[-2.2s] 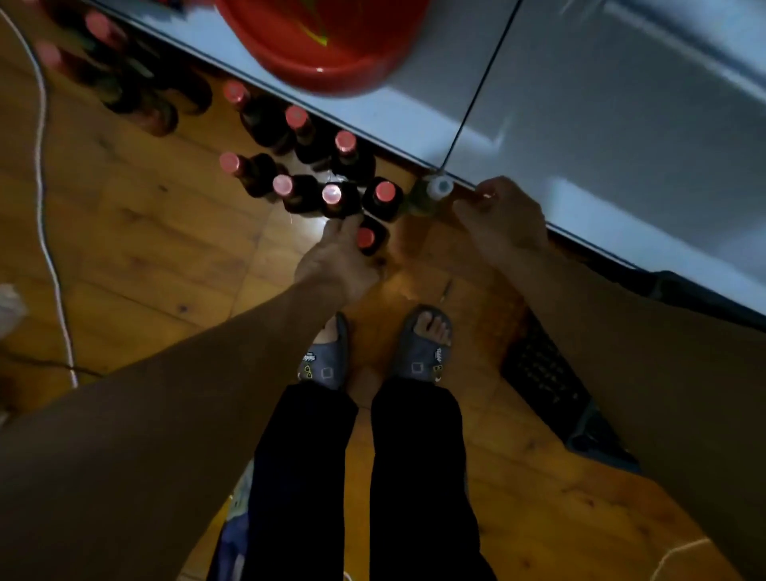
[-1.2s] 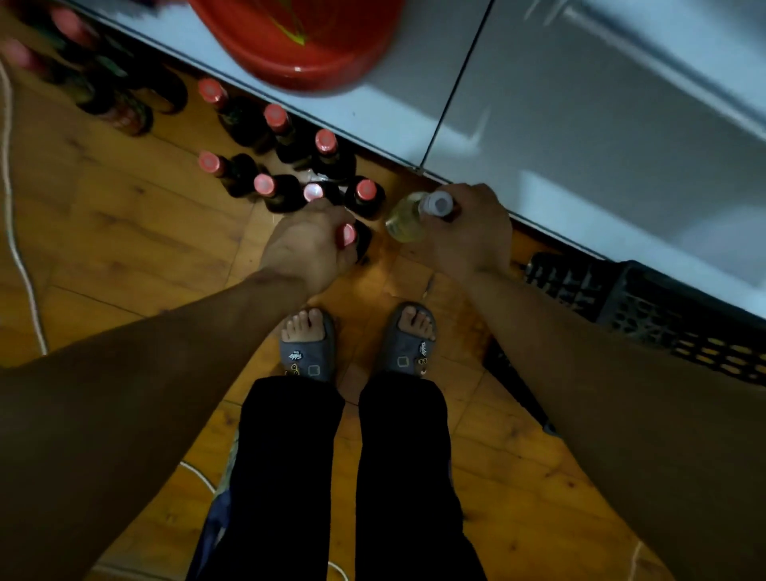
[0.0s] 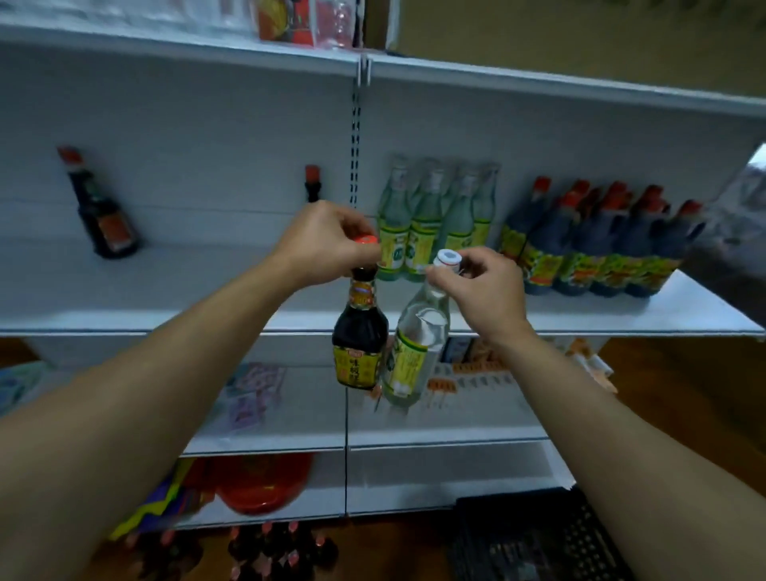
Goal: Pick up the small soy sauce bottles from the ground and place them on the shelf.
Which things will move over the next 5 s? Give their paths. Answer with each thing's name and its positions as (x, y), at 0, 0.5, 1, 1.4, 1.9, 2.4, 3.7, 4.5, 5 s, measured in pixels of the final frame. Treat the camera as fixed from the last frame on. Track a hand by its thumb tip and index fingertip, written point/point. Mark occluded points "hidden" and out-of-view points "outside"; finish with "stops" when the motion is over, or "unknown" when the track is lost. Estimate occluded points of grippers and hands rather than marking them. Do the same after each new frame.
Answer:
small soy sauce bottle, yellow label: (360, 329) (422, 269) (431, 271) (424, 275) (420, 271) (421, 268) (416, 272) (347, 246) (335, 232)
clear glass bottle, white cap: (419, 335) (467, 262) (467, 258) (467, 258) (492, 242) (487, 233) stops
small dark soy sauce bottle, red cap: (312, 189) (312, 189) (312, 189) (312, 189) (312, 189) (312, 189) (312, 189) (291, 218) (292, 215)
left hand: (378, 251)/(376, 248) (436, 205)/(436, 202) (449, 217)/(442, 212) (443, 268)/(430, 252) (440, 263)/(422, 247) (443, 259)/(425, 244) (322, 234)/(299, 209) (299, 231)/(283, 210) (299, 233)/(285, 211)
right hand: (427, 269)/(441, 270) (472, 205)/(479, 206) (466, 214)/(473, 210) (461, 253)/(477, 233) (485, 235)/(497, 221) (483, 222)/(494, 214) (404, 273)/(422, 253) (329, 246)/(345, 229) (319, 231)/(338, 216)

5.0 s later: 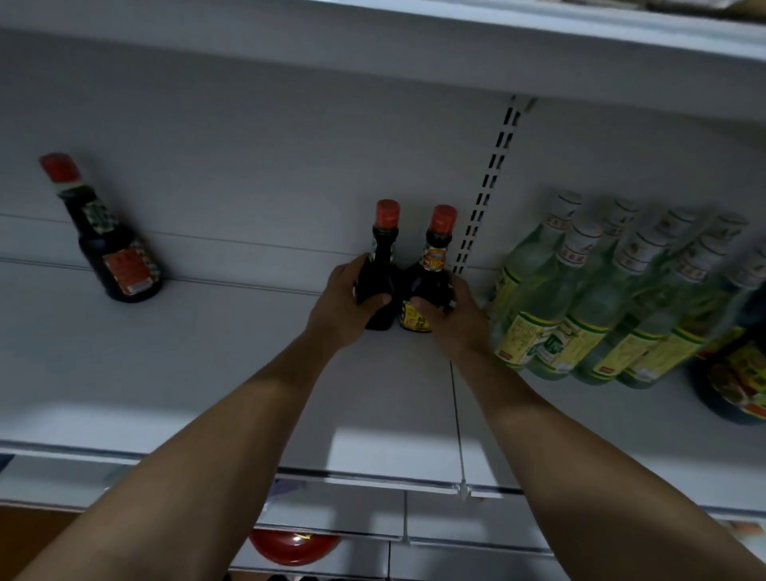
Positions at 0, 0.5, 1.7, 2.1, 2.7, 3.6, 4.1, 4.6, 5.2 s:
small soy sauce bottle, red cap: hidden hidden outside outside outside outside outside outside (255, 529)
small soy sauce bottle, red cap: hidden hidden outside outside outside outside outside outside (340, 558)
left hand: (384, 295)/(364, 255) (386, 292)/(367, 258) outside outside outside outside outside outside (272, 423)/(282, 409)
right hand: (415, 296)/(441, 268) (414, 297)/(445, 269) (333, 513)/(340, 507) (305, 579)/(313, 572) outside outside outside outside (365, 440)/(371, 433)

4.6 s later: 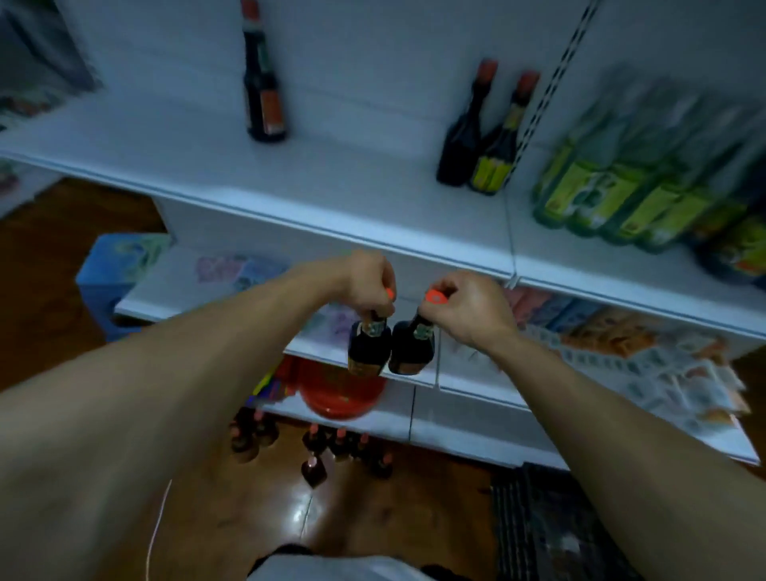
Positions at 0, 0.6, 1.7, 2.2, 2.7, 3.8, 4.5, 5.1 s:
small soy sauce bottle, yellow label: (499, 146) (499, 146) (499, 146) (499, 146) (499, 146) (504, 129) (513, 116) (513, 116)
small soy sauce bottle, red cap: (371, 335) (418, 199) (428, 149) (427, 130) stops
small soy sauce bottle, red cap: (415, 339) (474, 201) (512, 173) (507, 165) (449, 142) (396, 111) (402, 94) (402, 94)
left hand: (383, 309)/(385, 310) (445, 124)/(446, 126) (435, 135)/(430, 121) (435, 116)/(424, 99) (440, 177)/(439, 135) (384, 140)/(378, 109) (414, 154)/(401, 149) (415, 332)/(398, 335)
right hand: (424, 304)/(433, 309) (505, 123)/(503, 131) (509, 159)/(522, 153) (506, 158)/(520, 150) (442, 137)/(455, 124) (496, 147)/(510, 141) (500, 172)/(505, 169) (444, 247)/(442, 252)

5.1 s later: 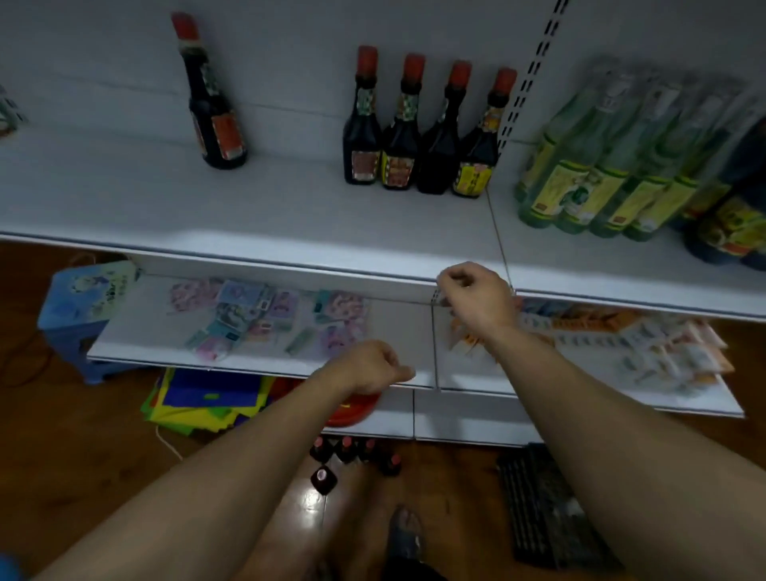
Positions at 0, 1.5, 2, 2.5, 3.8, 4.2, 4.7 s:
small soy sauce bottle, yellow label: (369, 450) hidden (372, 458) (375, 446) (390, 215) (383, 190) (368, 177)
small soy sauce bottle, red cap: (390, 464) hidden hidden (402, 450) (450, 215) (438, 189) (418, 173)

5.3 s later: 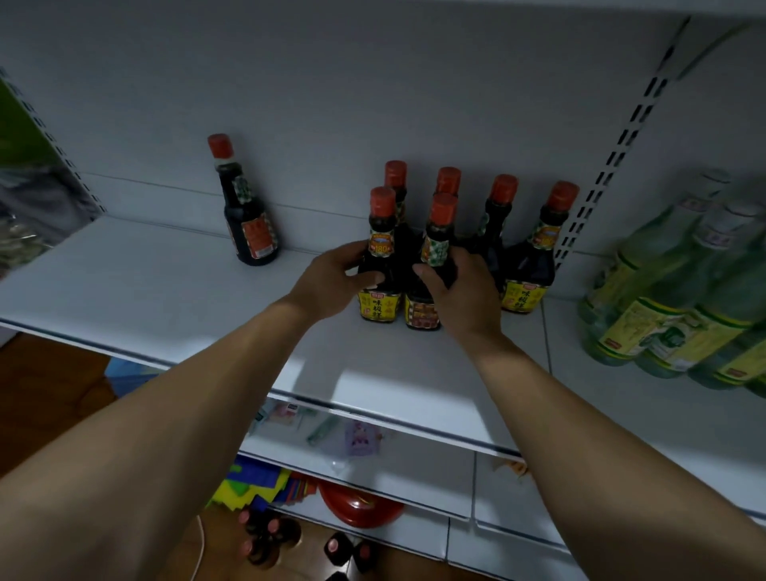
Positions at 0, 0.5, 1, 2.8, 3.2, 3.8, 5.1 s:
small soy sauce bottle, red cap: (429, 274) (428, 271) (429, 273) hidden hidden hidden (434, 253)
small soy sauce bottle, red cap: outside outside outside hidden outside (307, 580) (338, 403)
small soy sauce bottle, yellow label: (365, 556) (365, 556) (365, 556) (356, 556) (359, 560) (344, 571) (406, 426)
left hand: (378, 276)/(379, 243) (380, 275)/(382, 240) (365, 286)/(356, 276) unknown
right hand: (418, 263)/(438, 252) (419, 263)/(441, 250) (418, 273)/(446, 271) (357, 557)/(366, 537) (359, 560)/(364, 548) (344, 565)/(352, 551) (432, 338)/(452, 347)

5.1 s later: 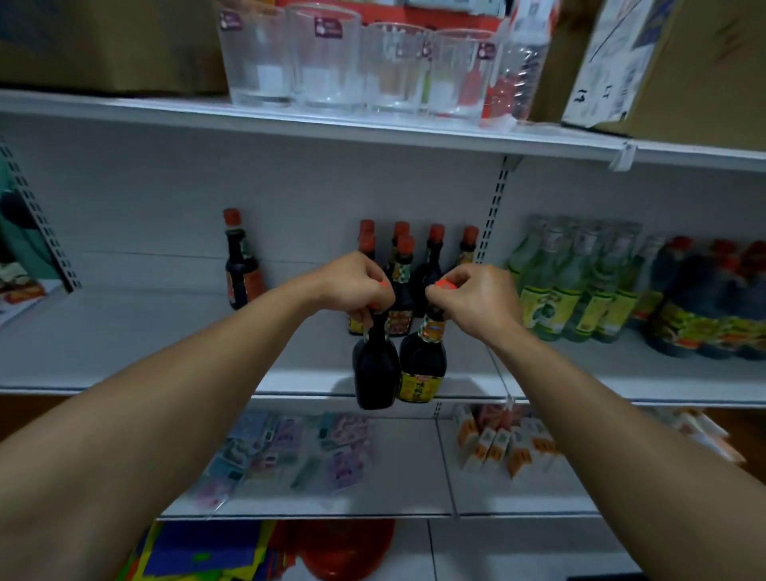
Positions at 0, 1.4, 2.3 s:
small soy sauce bottle, red cap: (376, 357) (436, 315) (437, 291)
small soy sauce bottle, yellow label: (425, 352) (471, 318) (467, 294)
left hand: (386, 301)/(387, 307) (441, 305)/(436, 292) (438, 284)/(429, 264)
right hand: (435, 291)/(443, 299) (464, 305)/(471, 304) (462, 285)/(467, 284)

